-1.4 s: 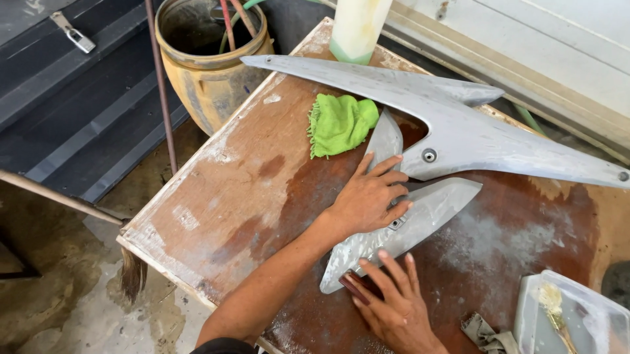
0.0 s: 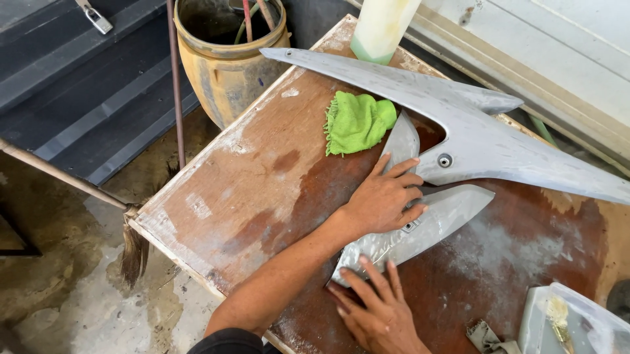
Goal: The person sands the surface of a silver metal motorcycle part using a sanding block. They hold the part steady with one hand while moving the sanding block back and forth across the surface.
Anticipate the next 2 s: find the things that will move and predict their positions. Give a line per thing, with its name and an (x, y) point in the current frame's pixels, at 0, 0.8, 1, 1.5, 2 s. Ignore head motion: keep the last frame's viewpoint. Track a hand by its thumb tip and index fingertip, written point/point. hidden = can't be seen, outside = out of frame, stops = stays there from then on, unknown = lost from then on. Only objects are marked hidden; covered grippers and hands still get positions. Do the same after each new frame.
dark reddish-brown sanding block: (344, 294) (345, 283) (341, 283) (333, 288) (359, 280)
right hand: (341, 308)/(332, 286) (341, 292)/(335, 268) (339, 291)/(336, 277) (336, 303)/(325, 283) (358, 294)/(350, 274)

